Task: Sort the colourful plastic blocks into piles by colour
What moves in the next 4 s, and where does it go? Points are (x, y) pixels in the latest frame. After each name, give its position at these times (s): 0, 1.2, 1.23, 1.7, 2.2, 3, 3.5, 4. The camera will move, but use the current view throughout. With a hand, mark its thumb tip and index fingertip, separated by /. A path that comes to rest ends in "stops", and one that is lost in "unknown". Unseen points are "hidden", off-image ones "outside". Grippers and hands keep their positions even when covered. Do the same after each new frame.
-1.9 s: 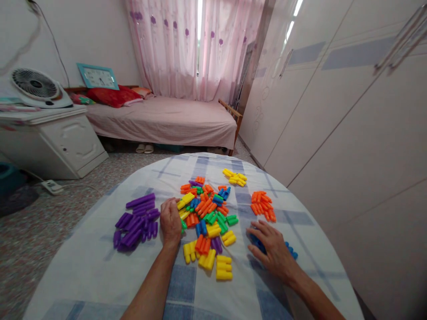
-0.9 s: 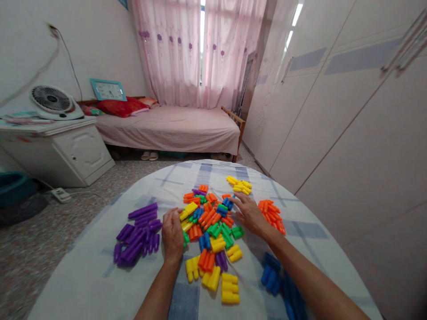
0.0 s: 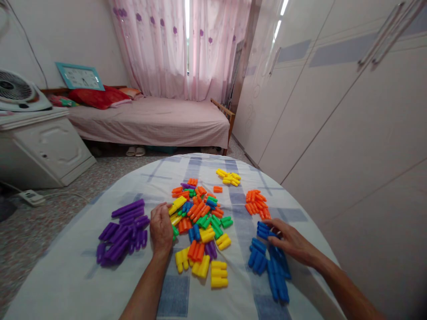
small orange block: (218, 189) (246, 182) (249, 182) hidden hidden hidden hidden hidden
orange three-prong block: (193, 182) (193, 182) (193, 182) (193, 182) (193, 182) (194, 181) (240, 189) (244, 195)
right hand: (269, 235)/(260, 224) (245, 184)/(242, 181) (248, 184)/(245, 181) (236, 177)/(240, 169) (219, 168)/(221, 168) (195, 183)/(190, 178) (240, 191)/(235, 186) (245, 211)/(237, 199)

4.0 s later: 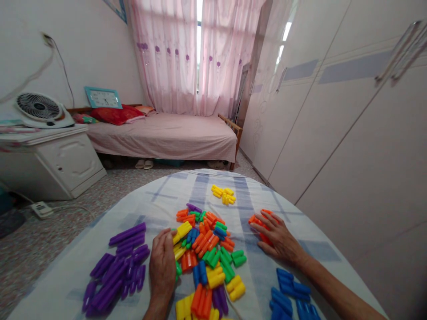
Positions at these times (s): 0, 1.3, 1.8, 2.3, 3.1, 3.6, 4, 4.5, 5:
orange plastic block: (211, 218) (228, 213) (260, 209) hidden hidden hidden hidden hidden hidden
orange plastic block: (220, 222) (220, 222) (220, 222) (217, 222) (277, 206) (273, 212) hidden hidden hidden
green three-prong block: (222, 228) (222, 228) (222, 228) (222, 228) (222, 228) (222, 228) (232, 229) (233, 233) (235, 236)
right hand: (259, 242)/(249, 225) (231, 214)/(227, 207) (262, 211)/(258, 209) (217, 222)/(218, 221) (277, 203)/(274, 204) (270, 206)/(267, 204) (240, 232)/(232, 225) (212, 226)/(206, 218) (188, 237)/(181, 229)

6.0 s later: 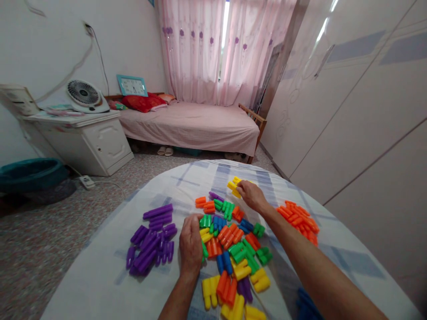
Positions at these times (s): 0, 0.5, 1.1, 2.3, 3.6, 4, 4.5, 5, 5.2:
yellow plastic block: (206, 235) (206, 235) (211, 225) hidden hidden hidden hidden hidden hidden
blue plastic block: (246, 226) (246, 226) (246, 226) (246, 226) (316, 264) (318, 271) stops
purple plastic block: (245, 289) (245, 289) (245, 289) (245, 289) (245, 289) (245, 289) (242, 286) (247, 279) (249, 276)
right hand: (238, 188)/(237, 192) (218, 216)/(214, 213) (215, 222)/(210, 219) outside/(363, 304) (315, 264)/(312, 254) (274, 279)/(269, 275) (246, 290)/(242, 281) (246, 252)/(244, 237) (223, 244)/(227, 223)

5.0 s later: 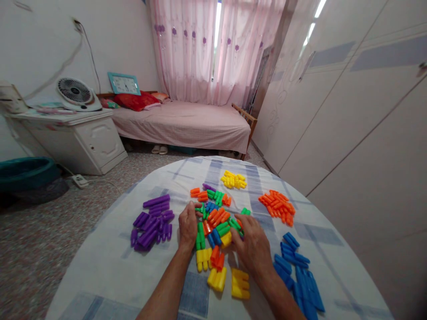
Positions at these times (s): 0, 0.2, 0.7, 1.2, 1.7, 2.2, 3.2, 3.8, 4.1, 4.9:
bunch of orange blocks: (218, 217) (215, 216) (241, 205) (278, 198) hidden hidden hidden hidden hidden hidden
yellow plastic block: (226, 239) (226, 239) (226, 239) (226, 239) (226, 239) (226, 239) (229, 243) (238, 251) (236, 250) (238, 256)
purple plastic block: (234, 249) (236, 247) (241, 241) stops
left hand: (191, 201)/(202, 207) (192, 201)/(201, 206) (191, 201)/(201, 206) (192, 201)/(201, 206) (191, 201)/(202, 207) (204, 208)/(210, 211) (224, 242)/(227, 234) (232, 245)/(232, 249) (231, 250)/(232, 248) (236, 257)/(239, 253)
right hand: (233, 228)/(231, 217) (214, 223)/(218, 208) (238, 210)/(238, 201) (278, 198)/(279, 192) (255, 229)/(254, 215) (248, 236)/(247, 223) stops

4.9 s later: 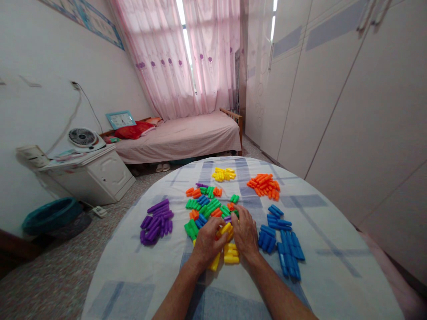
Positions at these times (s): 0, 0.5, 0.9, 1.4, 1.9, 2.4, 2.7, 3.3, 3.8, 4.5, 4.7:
yellow plastic block: (225, 231) (211, 210) (205, 175) (213, 175) (215, 179) hidden hidden hidden hidden hidden hidden
yellow three-prong block: (231, 253) (231, 253) (231, 253) (231, 253) (234, 255) (204, 247) (204, 250) (193, 235) (203, 172) (211, 174) (212, 173)
yellow three-prong block: (200, 244) (200, 244) (200, 244) (200, 244) (200, 244) (199, 244) (202, 257) (191, 243) (203, 174) (213, 180) hidden
left hand: (226, 233)/(227, 230) (209, 208)/(209, 208) (205, 174)/(204, 174) (214, 175)/(213, 171) (238, 269)/(238, 247) (210, 253)/(212, 232) (205, 259)/(208, 240) (199, 238)/(199, 224) (206, 172)/(203, 171) (218, 186)/(212, 176) (220, 182)/(215, 175)

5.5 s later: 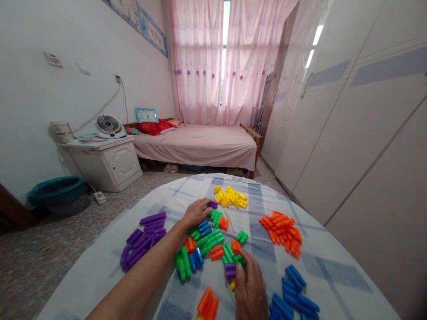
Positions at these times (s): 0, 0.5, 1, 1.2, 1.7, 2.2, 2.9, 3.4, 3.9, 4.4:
yellow plastic block: outside outside outside outside outside (203, 286) (201, 287) (211, 289) (210, 285) (215, 299)
orange plastic block: (207, 304) (207, 304) (207, 304) (207, 304) (207, 304) (210, 261) (214, 268) (224, 271) (238, 267) (231, 268)
purple plastic block: (230, 270) (230, 270) (230, 270) (230, 270) (230, 270) (218, 260) (207, 274) stops
yellow two-prong block: (233, 284) (233, 284) (233, 284) (233, 284) (233, 283) (226, 284) (219, 290) (218, 291) (218, 293) (214, 308)
left hand: (211, 209)/(213, 202) (197, 230)/(202, 227) (199, 264)/(202, 249) (193, 267)/(197, 251) outside/(221, 296) (208, 285)/(216, 268) (211, 289)/(210, 273) (213, 296)/(215, 285) (210, 293)/(214, 280) (214, 312)/(222, 291)
right hand: (239, 265)/(239, 252) (240, 265)/(239, 252) (241, 264)/(240, 251) (241, 264)/(239, 251) (242, 266)/(242, 251) (244, 266)/(240, 252) (234, 265)/(227, 259) (223, 271)/(223, 258) (239, 264)/(235, 256) (238, 264)/(237, 254)

